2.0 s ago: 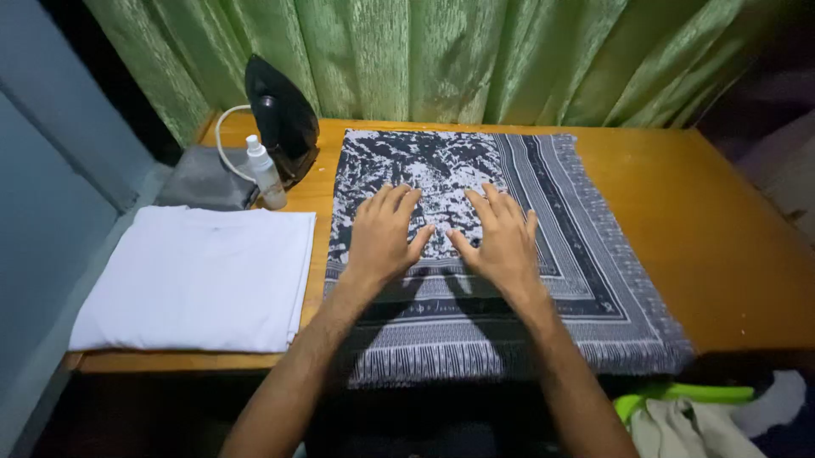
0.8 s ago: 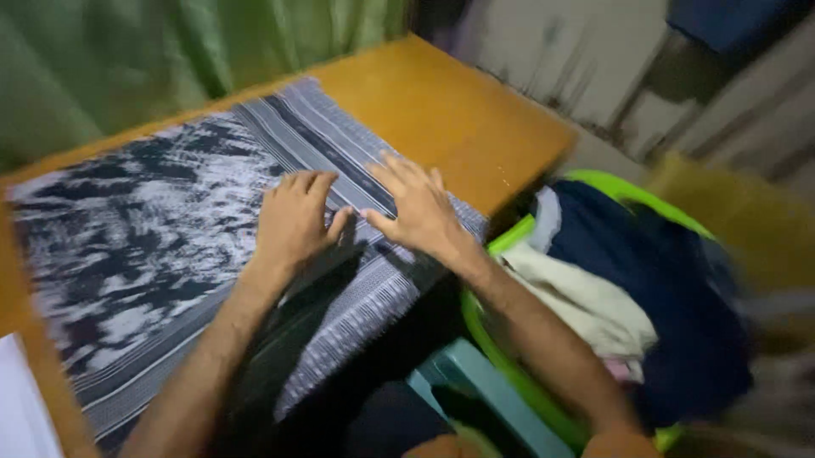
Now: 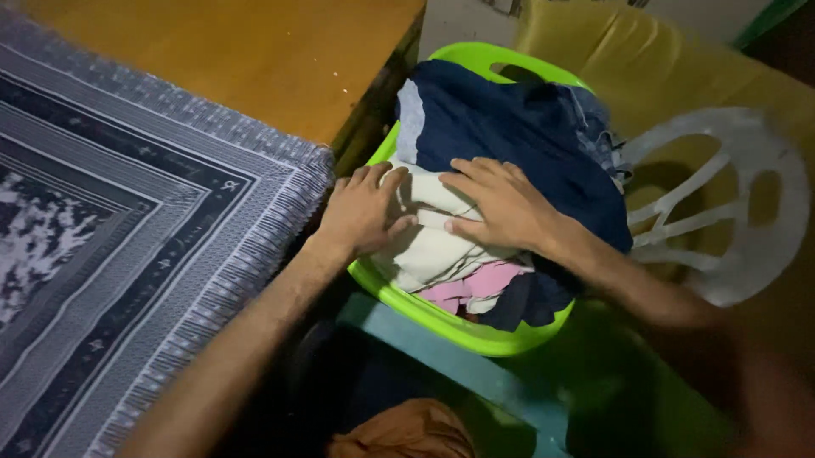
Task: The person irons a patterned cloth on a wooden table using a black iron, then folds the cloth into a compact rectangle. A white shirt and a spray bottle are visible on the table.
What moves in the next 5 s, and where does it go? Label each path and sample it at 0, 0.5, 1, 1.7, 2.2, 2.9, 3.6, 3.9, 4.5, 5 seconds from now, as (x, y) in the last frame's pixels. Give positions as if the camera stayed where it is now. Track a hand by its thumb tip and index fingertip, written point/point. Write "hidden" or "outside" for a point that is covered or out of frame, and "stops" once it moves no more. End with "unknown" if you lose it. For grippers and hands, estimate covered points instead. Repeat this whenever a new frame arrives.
left hand: (410, 221)/(404, 171) (431, 222)/(424, 204) (417, 245)/(421, 202) (154, 214)/(99, 198) (27, 206)/(5, 192) outside outside outside outside outside
right hand: (450, 224)/(438, 180) (481, 217)/(470, 201) (457, 241)/(445, 211) (168, 233)/(149, 202) (135, 230)/(121, 203) outside outside outside outside outside

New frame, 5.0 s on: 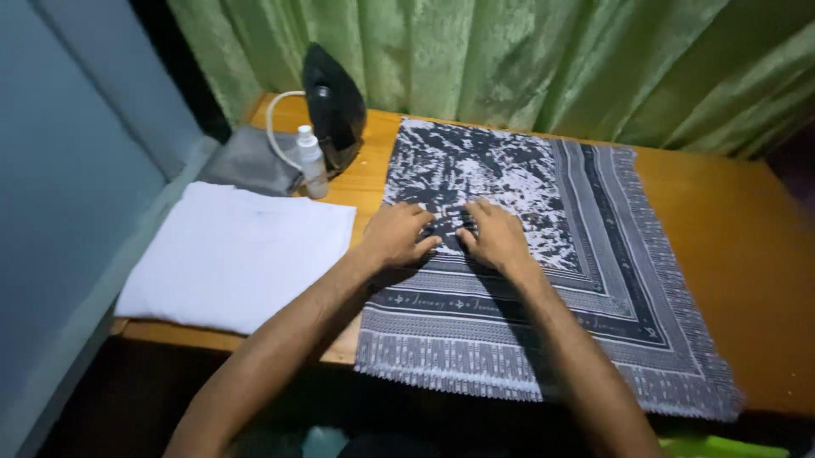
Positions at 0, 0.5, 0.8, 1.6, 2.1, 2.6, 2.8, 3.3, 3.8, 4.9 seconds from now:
small translucent spray bottle: (312, 163) (310, 166) (316, 162) (430, 267) (487, 372) (555, 382) (589, 398) (660, 417) (724, 440) (523, 377)
left hand: (438, 242)/(431, 224) (330, 181)/(298, 184) (319, 182)/(297, 149) (415, 281)/(397, 273) (457, 373)/(446, 350) (530, 382)/(526, 362) (575, 406)/(567, 387) (680, 439)/(654, 402) outside/(695, 444) (482, 402)/(468, 392)
right hand: (459, 231)/(464, 206) (366, 183)/(358, 164) (321, 167)/(327, 151) (400, 218)/(399, 266) (453, 326)/(465, 357) (526, 332)/(527, 359) (570, 341)/(568, 368) (704, 362)/(643, 392) (752, 378)/(710, 407) (495, 366)/(497, 353)

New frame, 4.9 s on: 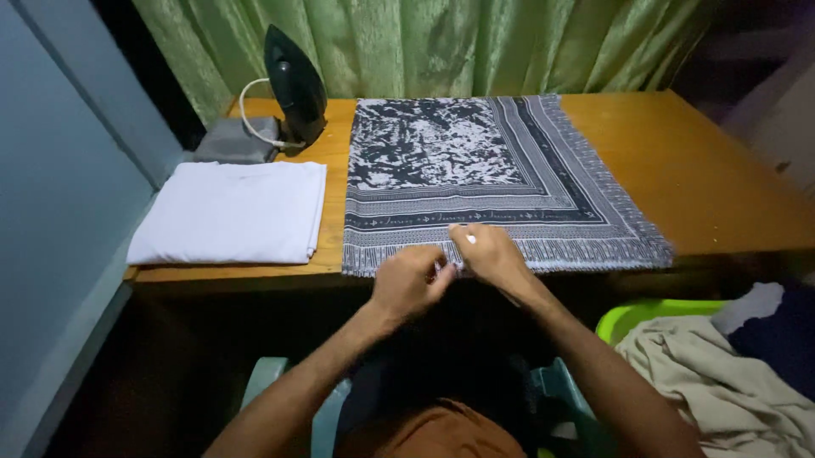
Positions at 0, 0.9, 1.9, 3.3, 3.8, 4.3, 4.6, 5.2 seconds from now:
small translucent spray bottle: (490, 265) (449, 220) (462, 167) (580, 186) (607, 230) (564, 222) (458, 182) (306, 142)
left hand: (453, 270)/(440, 267) (389, 221)/(378, 226) (418, 156)/(410, 153) (559, 169)/(554, 157) (570, 192)/(564, 184) (516, 186)/(507, 181) (438, 171)/(432, 165) (308, 148)/(295, 134)
right hand: (460, 246)/(461, 239) (402, 181)/(419, 206) (438, 114)/(446, 142) (569, 127)/(571, 156) (593, 163)/(591, 193) (537, 157)/(538, 191) (439, 140)/(449, 151) (291, 138)/(297, 116)

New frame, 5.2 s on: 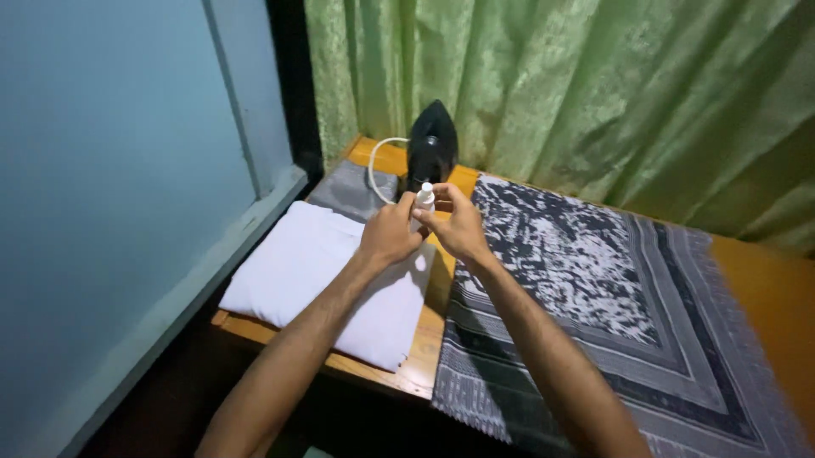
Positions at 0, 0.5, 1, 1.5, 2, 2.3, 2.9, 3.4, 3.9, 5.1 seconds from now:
small translucent spray bottle: (422, 212) (400, 204) stops
black iron with white cord: (432, 149) (432, 149) (432, 149) (454, 157) (504, 187) (516, 212) (524, 229) (498, 230) (497, 231) (519, 226)
left hand: (426, 228)/(416, 207) (393, 218)/(392, 193) (406, 220)/(391, 191) (409, 222)/(393, 194) (413, 220)/(389, 185) (448, 240)/(442, 239) (451, 232)/(442, 218) (443, 226)/(414, 220) (448, 224)/(421, 220) (480, 203)/(482, 196)
right hand: (413, 214)/(427, 191) (396, 207)/(407, 186) (414, 196)/(420, 178) (430, 174)/(434, 172) (504, 146)/(505, 157) (526, 155)/(526, 168) (512, 180)/(517, 192) (488, 185)/(489, 195) (483, 187)/(486, 199) (505, 185)/(506, 201)

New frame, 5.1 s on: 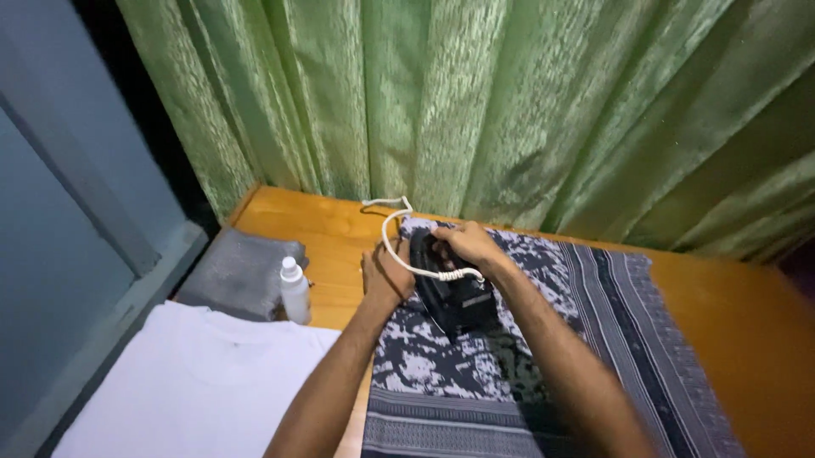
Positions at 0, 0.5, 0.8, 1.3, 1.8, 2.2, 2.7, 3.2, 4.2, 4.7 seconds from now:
black iron with white cord: (451, 282) (451, 276) (454, 275) (502, 284) (530, 282) (562, 288) (598, 293) (620, 302) (667, 305) (689, 309)
left hand: (405, 259)/(408, 248) (407, 262)/(410, 244) (409, 259)/(411, 242) (417, 253)/(418, 243) (483, 254)/(483, 238) (516, 257)/(515, 245) (531, 265)/(522, 248) (575, 279)/(578, 261) (595, 293)/(591, 274) (592, 294)/(589, 267)
right hand: (429, 238)/(434, 255) (431, 234)/(430, 245) (428, 229)/(433, 240) (482, 243)/(482, 253) (517, 238)/(514, 249) (552, 240)/(547, 255) (593, 250)/(587, 265) (614, 253)/(610, 272) (656, 265)/(653, 279) (674, 259)/(672, 285)

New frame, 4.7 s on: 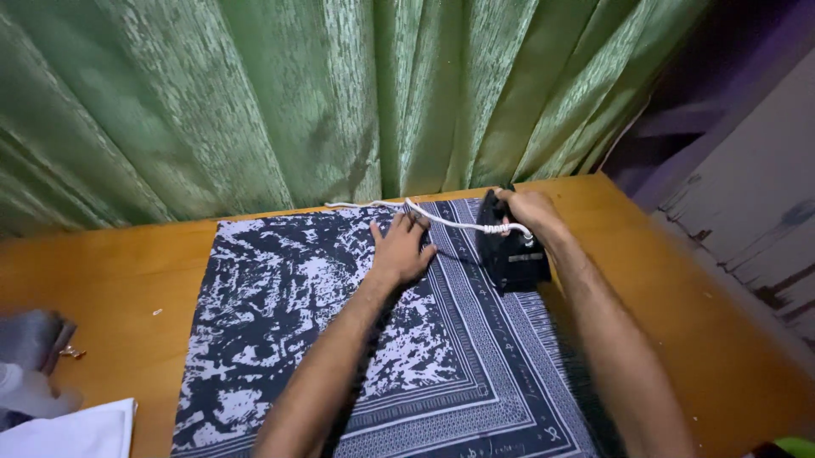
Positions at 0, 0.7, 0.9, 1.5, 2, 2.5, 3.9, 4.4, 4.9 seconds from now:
black iron with white cord: (512, 242) (375, 278) (330, 288) (256, 390) (305, 382) (350, 369) (513, 349) (538, 347) (569, 348)
left hand: (435, 249)/(430, 221) (281, 216)/(274, 218) (225, 230)/(220, 243) (210, 330)/(214, 337) (207, 330)/(212, 332) (227, 297)/(233, 302) (411, 307)/(403, 306) (443, 315)/(434, 300) (459, 305)/(453, 306)
right hand: (489, 196)/(495, 222) (345, 221)/(353, 238) (300, 229)/(309, 243) (215, 329)/(231, 346) (259, 330)/(273, 346) (311, 318)/(323, 333) (501, 293)/(500, 307) (526, 290)/(523, 302) (557, 292)/(553, 306)

